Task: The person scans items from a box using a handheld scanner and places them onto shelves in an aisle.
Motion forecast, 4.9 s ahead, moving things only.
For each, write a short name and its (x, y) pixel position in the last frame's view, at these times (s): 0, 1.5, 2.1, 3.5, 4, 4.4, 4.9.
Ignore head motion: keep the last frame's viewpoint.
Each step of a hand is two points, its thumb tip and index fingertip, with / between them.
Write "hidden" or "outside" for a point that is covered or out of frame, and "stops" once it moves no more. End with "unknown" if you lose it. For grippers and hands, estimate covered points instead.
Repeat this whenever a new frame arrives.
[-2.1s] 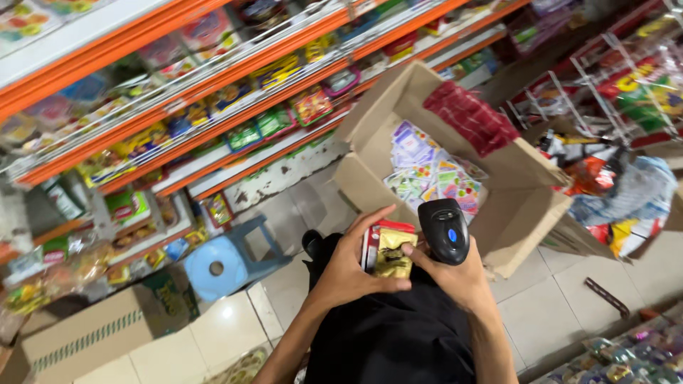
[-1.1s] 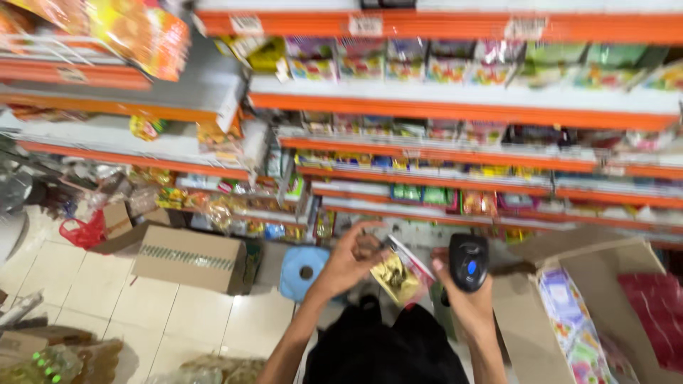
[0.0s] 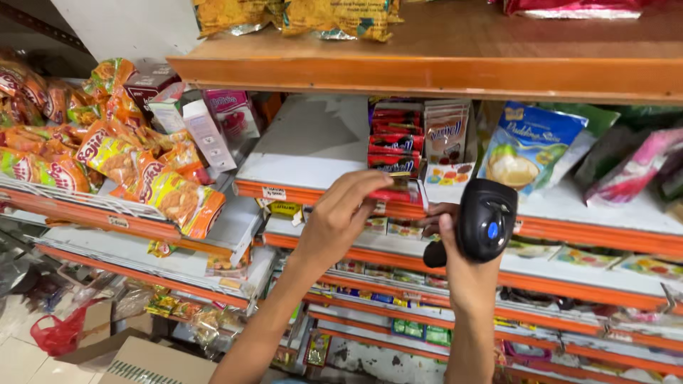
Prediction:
black handheld barcode scanner: (485, 220) (459, 250) outside outside outside outside outside
red and black Nutrijell packet: (397, 192) (411, 144) stops
left hand: (370, 204)/(387, 180) (419, 203)/(405, 156) (501, 375)/(509, 343) outside outside outside outside
right hand: (438, 216)/(438, 210) (439, 245)/(450, 225) outside outside outside outside outside

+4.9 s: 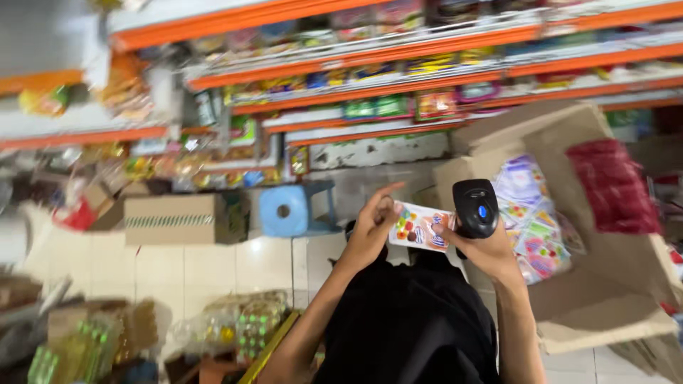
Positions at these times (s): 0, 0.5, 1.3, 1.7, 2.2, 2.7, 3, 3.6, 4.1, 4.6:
black handheld barcode scanner: (475, 208) (357, 185) (330, 256) (325, 262) (352, 227) (371, 147) outside outside outside outside
brown and white Nutrijell sachet: (422, 227) (239, 178) (275, 179) (290, 201) (241, 203) (288, 151) outside outside outside outside
left hand: (403, 211)/(407, 189) (243, 178)/(232, 158) (277, 188)/(294, 178) (288, 209)/(308, 198) (252, 215)/(242, 176) (245, 121)/(260, 84) outside outside outside outside
right hand: (437, 234)/(459, 235) (332, 203)/(332, 204) (308, 272)/(322, 268) (305, 276)/(318, 288) (320, 231)/(325, 228) (328, 170)/(348, 163) (318, 30)/(355, 17) outside outside outside

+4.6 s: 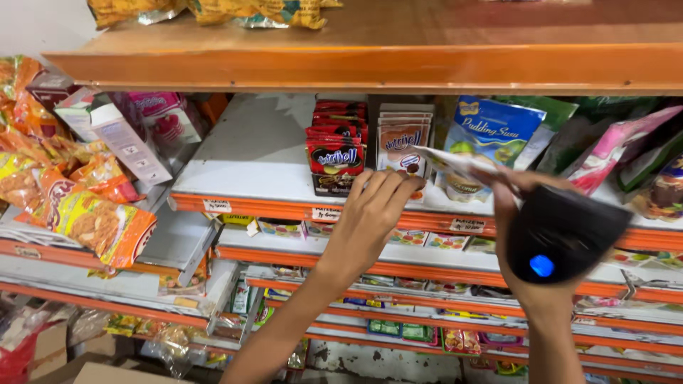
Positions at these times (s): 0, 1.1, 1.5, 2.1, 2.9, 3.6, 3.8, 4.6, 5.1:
black handheld barcode scanner: (560, 235) (514, 242) (503, 282) (496, 339) outside outside outside outside outside
brown and white Nutrijell sachet: (464, 165) (406, 142) (410, 153) (425, 187) hidden hidden hidden hidden hidden
left hand: (390, 209)/(417, 179) (446, 188)/(428, 154) (450, 205)/(421, 188) (449, 315)/(448, 307) outside outside outside outside outside
right hand: (504, 179)/(507, 180) (450, 228)/(462, 200) (458, 254)/(472, 250) (450, 302)/(453, 308) outside outside outside outside outside

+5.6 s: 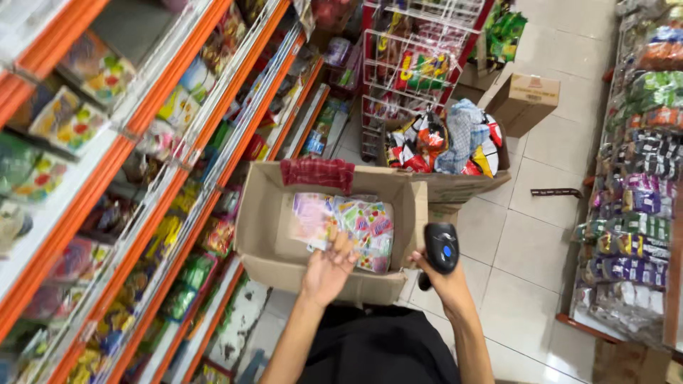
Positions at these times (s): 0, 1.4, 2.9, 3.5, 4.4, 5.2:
black handheld barcode scanner: (441, 247) (235, 344) outside outside (312, 231) (365, 206)
brown and white Nutrijell sachet: (313, 219) (203, 319) outside outside hidden hidden
left hand: (329, 235)/(337, 224) (185, 332)/(199, 335) outside outside (288, 237)/(286, 225) (331, 255)/(343, 240)
right hand: (415, 252)/(417, 252) (254, 350)/(244, 339) outside outside (298, 242)/(301, 237) (366, 224)/(372, 215)

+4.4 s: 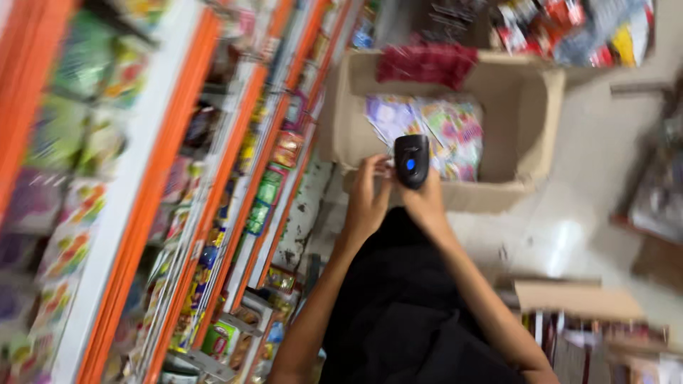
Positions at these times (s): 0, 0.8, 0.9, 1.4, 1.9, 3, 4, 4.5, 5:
black handheld barcode scanner: (411, 160) (432, 125) (424, 130) (421, 128) (461, 94) (482, 106) (402, 186) (353, 216) (365, 253)
brown and white Nutrijell sachet: hidden hidden hidden hidden (439, 101) (439, 135) (358, 218) (326, 234) (307, 261)
left hand: (390, 168)/(385, 153) (413, 183)/(427, 168) (416, 180)/(428, 164) (422, 171)/(435, 153) (424, 167)/(437, 148) (444, 145)/(426, 125) (324, 217)/(320, 207) (302, 244)/(323, 220) (291, 256)/(318, 250)
right hand: (394, 172)/(396, 166) (433, 146)/(438, 136) (427, 156)/(432, 144) (415, 145)/(419, 139) (446, 105)/(461, 92) (457, 127)/(464, 123) (366, 205)/(379, 204) (348, 241)/(356, 234) (347, 277)/(344, 262)

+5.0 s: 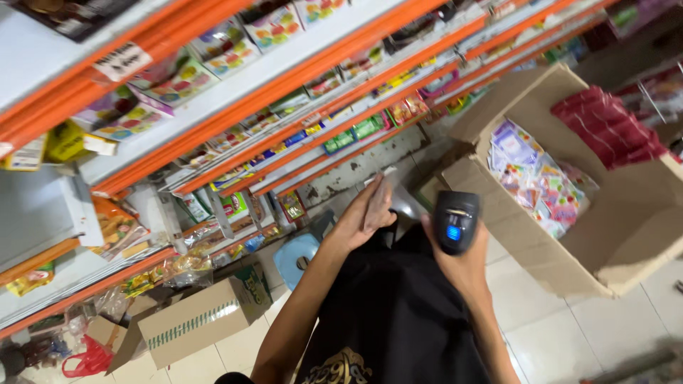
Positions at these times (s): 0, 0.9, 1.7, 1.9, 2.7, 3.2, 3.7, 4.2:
black handheld barcode scanner: (456, 221) outside (348, 30) (419, 136) (514, 209) (509, 205) (523, 201) (538, 209)
brown and white Nutrijell sachet: (378, 198) outside outside outside stops
left hand: (373, 184)/(397, 197) outside outside (399, 108)/(399, 98) (473, 230)/(493, 206) (459, 232)/(466, 215) (471, 227)/(478, 209) (508, 207)/(503, 172)
right hand: (424, 227)/(430, 215) outside (318, 47)/(326, 19) (401, 141)/(405, 141) (517, 209)/(520, 211) (494, 199)/(526, 195) (504, 192)/(499, 202) (519, 221)/(534, 206)

